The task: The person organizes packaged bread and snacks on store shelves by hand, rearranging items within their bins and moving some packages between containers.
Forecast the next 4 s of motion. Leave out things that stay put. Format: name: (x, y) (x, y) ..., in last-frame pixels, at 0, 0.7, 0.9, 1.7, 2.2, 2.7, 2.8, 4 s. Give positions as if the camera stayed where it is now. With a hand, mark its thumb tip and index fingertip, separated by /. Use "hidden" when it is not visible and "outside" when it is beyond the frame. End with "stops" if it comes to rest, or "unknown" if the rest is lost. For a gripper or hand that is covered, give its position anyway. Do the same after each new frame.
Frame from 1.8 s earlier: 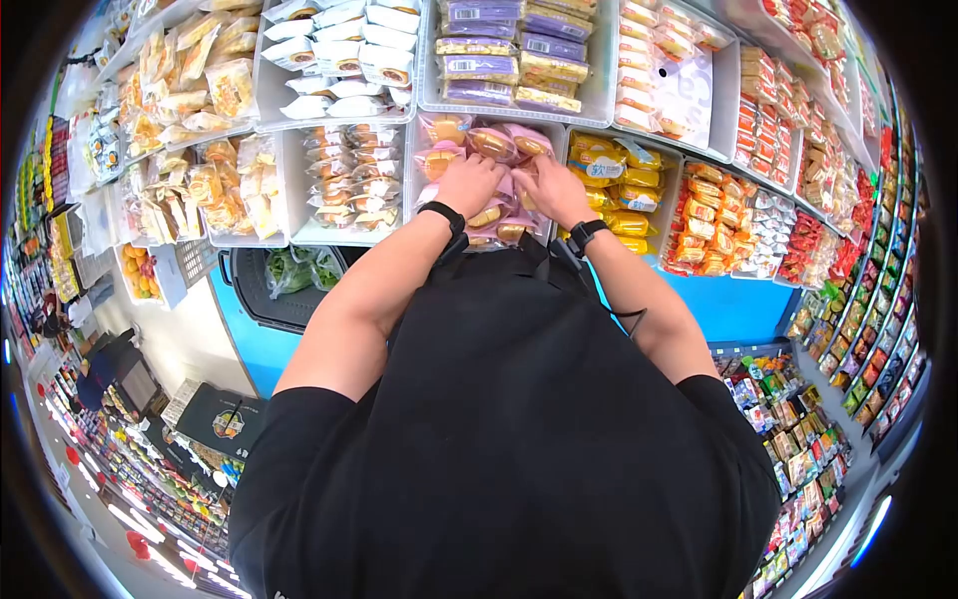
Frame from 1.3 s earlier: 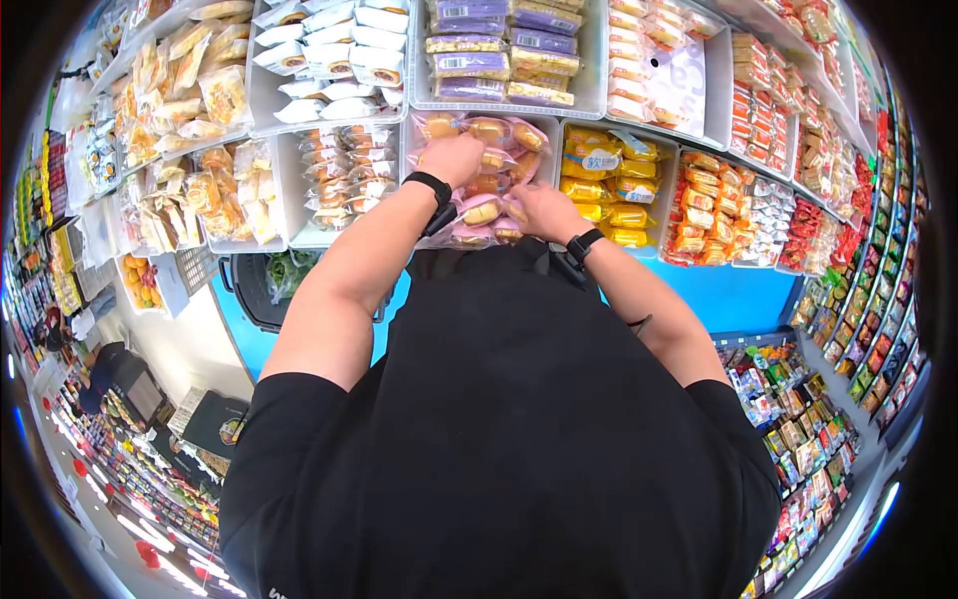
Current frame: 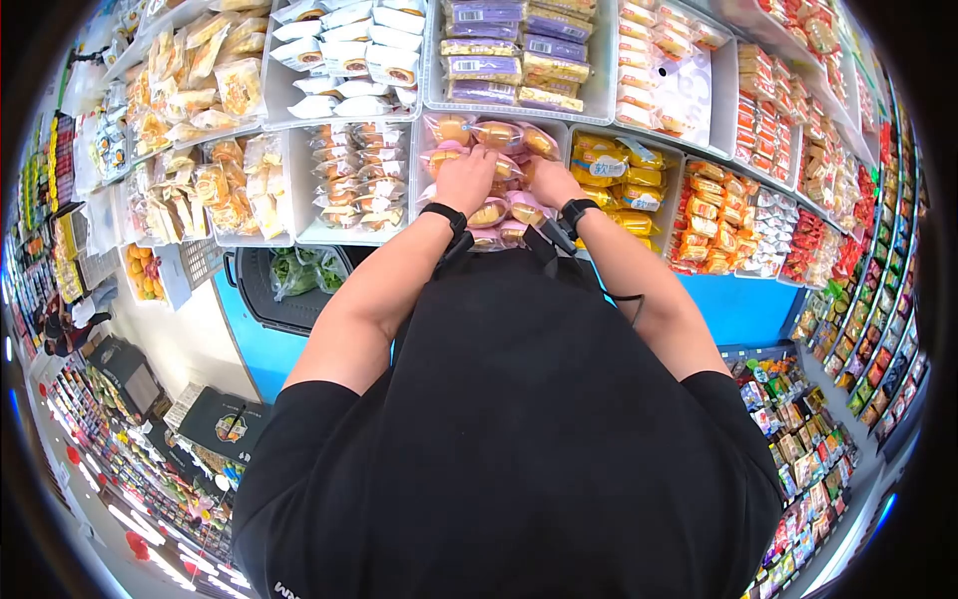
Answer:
right hand: (532, 177)/(532, 166) (541, 177)/(545, 182) (535, 178)/(544, 183) (526, 178)/(523, 169) (525, 179)/(541, 154) (519, 183)/(519, 167) (520, 179)/(524, 157) (530, 171)/(527, 160)

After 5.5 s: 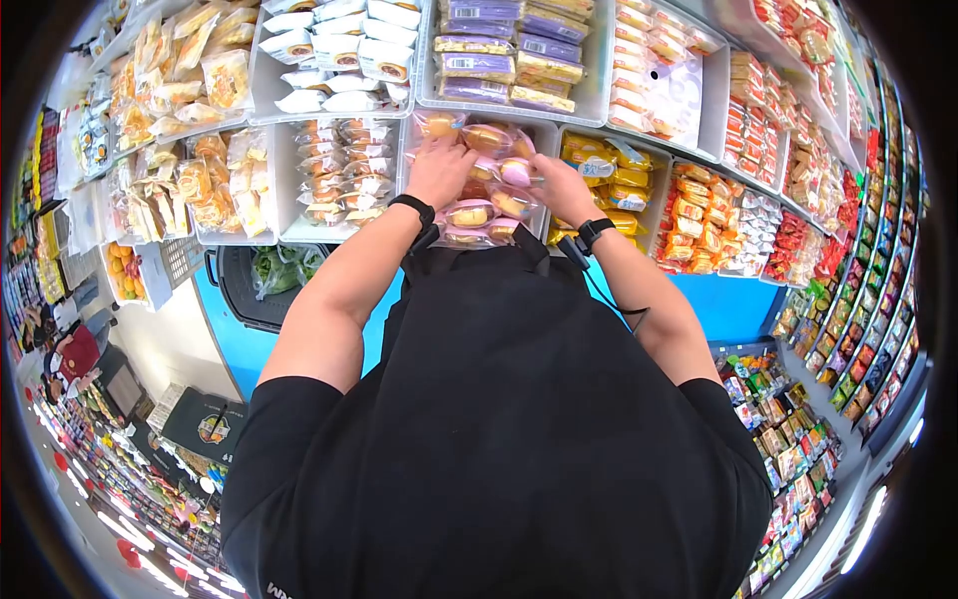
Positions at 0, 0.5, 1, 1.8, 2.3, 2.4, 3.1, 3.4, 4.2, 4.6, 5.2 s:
orange bread packet: hidden hidden hidden hidden hidden hidden hidden hidden (695, 239) (695, 239) (717, 251)
left hand: (464, 167)/(469, 158) (469, 178)/(473, 154) (495, 182)/(500, 169) (505, 183)/(507, 168) (497, 178)/(499, 162) (491, 179)/(492, 156) (464, 214)/(464, 192) (462, 223)/(462, 208) (579, 277)/(563, 301) (655, 321)/(642, 327) (719, 286)/(722, 267)
right hand: (530, 188)/(532, 166) (527, 187)/(526, 180) (522, 151)/(529, 149) (528, 143)/(526, 138) (547, 142)/(540, 124) (556, 149)/(553, 126) (587, 236)/(589, 248) (584, 304)/(584, 315) (616, 336)/(617, 338) (607, 378)/(607, 382) (605, 383)/(604, 387)

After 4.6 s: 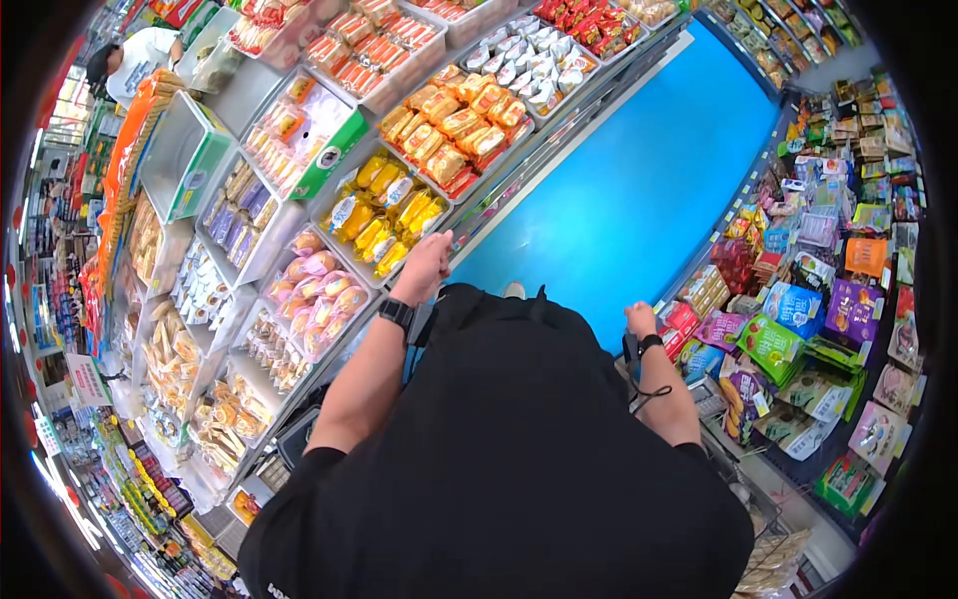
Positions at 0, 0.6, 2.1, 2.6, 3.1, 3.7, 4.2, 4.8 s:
orange bread packet: (428, 147) (465, 119) (437, 105) (430, 95) (444, 77) (450, 69) (466, 70) (464, 66)
left hand: (446, 231)/(446, 249) (491, 130)/(475, 120) (436, 112)/(425, 120) (430, 105)/(421, 114) (449, 91)/(436, 97) (458, 91)/(446, 90) (469, 95)/(464, 86) (473, 91)/(464, 90)
right hand: (625, 308)/(630, 312) (623, 316)/(627, 319) (468, 90)/(456, 74) (482, 89)/(467, 81) (486, 90)/(467, 79) (478, 90)/(460, 77) (489, 82)/(478, 76) (493, 88)/(497, 82)

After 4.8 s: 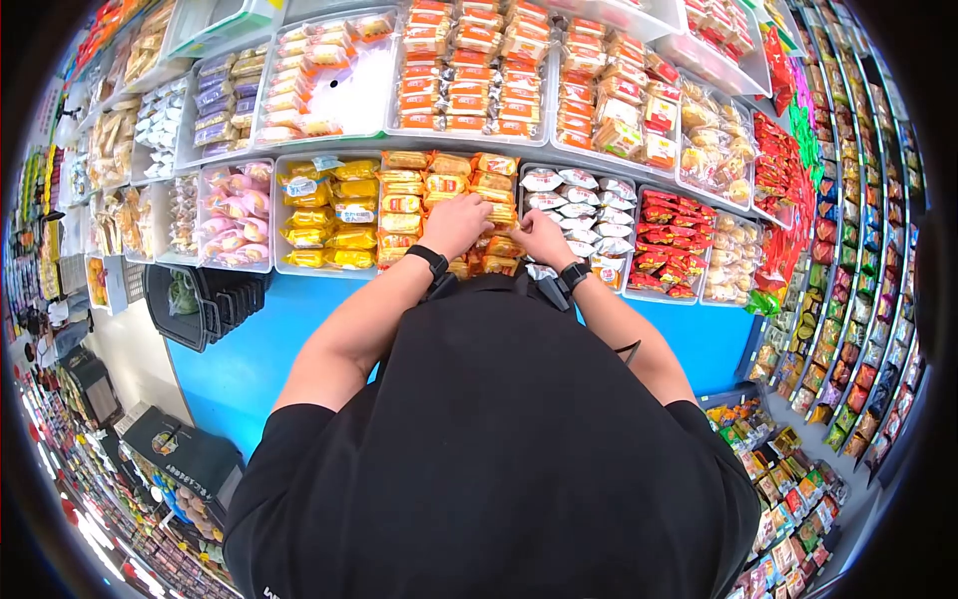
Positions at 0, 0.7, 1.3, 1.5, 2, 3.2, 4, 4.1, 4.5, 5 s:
orange bread packet: (498, 216) (501, 218) (500, 228) (501, 229) (500, 238) stops
left hand: (488, 226)/(484, 214) (486, 227)/(485, 214) (489, 227)/(487, 221) (489, 226)/(485, 223) (484, 216)/(482, 206) (485, 257)/(493, 239) (481, 266)/(494, 243) (480, 267)/(493, 243) (503, 255)/(498, 229) (496, 197)/(495, 174)
right hand: (512, 231)/(525, 226) (514, 234)/(521, 228) (516, 243)/(520, 242) (519, 240)/(522, 240) (518, 229)/(521, 232) (505, 282)/(520, 261) (503, 267)/(518, 249) (502, 267)/(516, 248) (524, 263)/(537, 255) (559, 296)/(563, 295)

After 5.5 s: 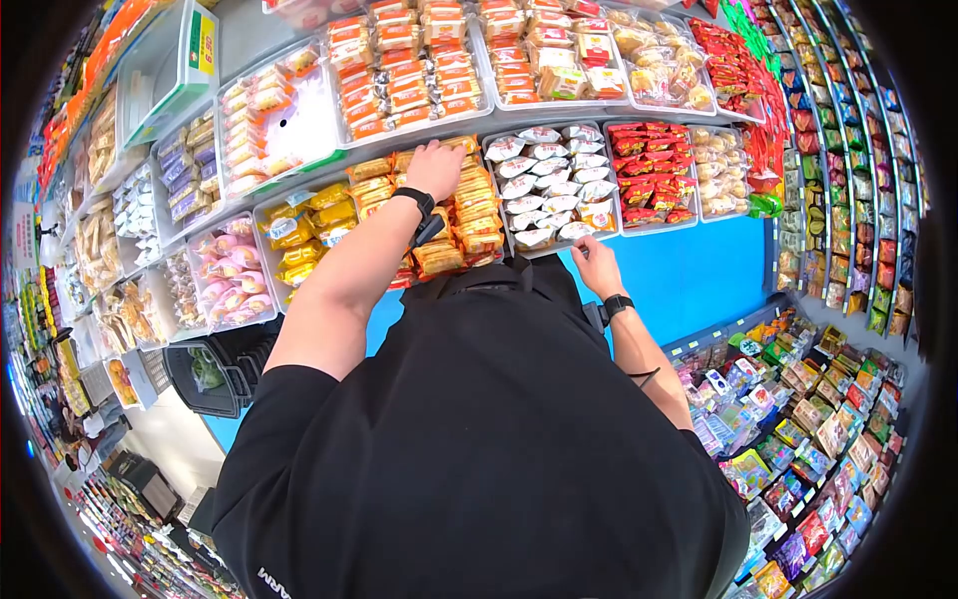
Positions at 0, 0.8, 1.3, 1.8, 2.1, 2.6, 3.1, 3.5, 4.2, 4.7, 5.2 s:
white and orange snack packet: (597, 214) (597, 214) (597, 214) (597, 214) (597, 214) (597, 214) (591, 213) (593, 213) (586, 219) (578, 207) (584, 208)
left hand: (454, 163)/(455, 156) (453, 157)/(459, 143) (453, 160)/(455, 143) (466, 203)/(463, 185) (502, 237)/(501, 224) (576, 243)/(579, 227) (580, 247)/(582, 226) (571, 238)/(575, 229) (575, 229)/(573, 226) (569, 237)/(569, 229) (560, 243)/(563, 229)
right hand: (573, 250)/(577, 249) (574, 256)/(576, 254) (568, 253)/(571, 247) (568, 236)/(572, 230) (592, 232)/(598, 224) (620, 231)/(624, 219) (611, 221)/(606, 207) (624, 212)/(619, 207) (613, 224)/(608, 220) (609, 208)/(605, 202) (617, 223)/(614, 214)

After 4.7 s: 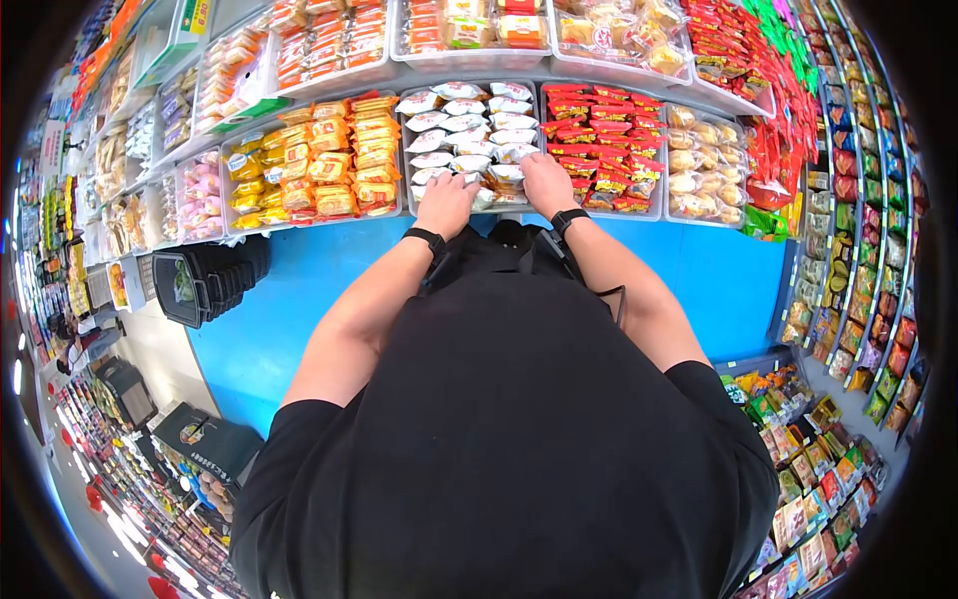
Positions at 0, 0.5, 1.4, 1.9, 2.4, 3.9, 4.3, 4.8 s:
left hand: (466, 198)/(473, 191) (458, 204)/(465, 189) (454, 203)/(461, 196) (429, 225)/(430, 208) (410, 243)/(410, 236) stops
right hand: (528, 175)/(526, 169) (522, 189)/(521, 179) (540, 183)/(538, 177) (604, 201)/(606, 180) (649, 199)/(645, 183) (640, 197)/(639, 154) (643, 195)/(639, 168) (650, 188)/(650, 175)

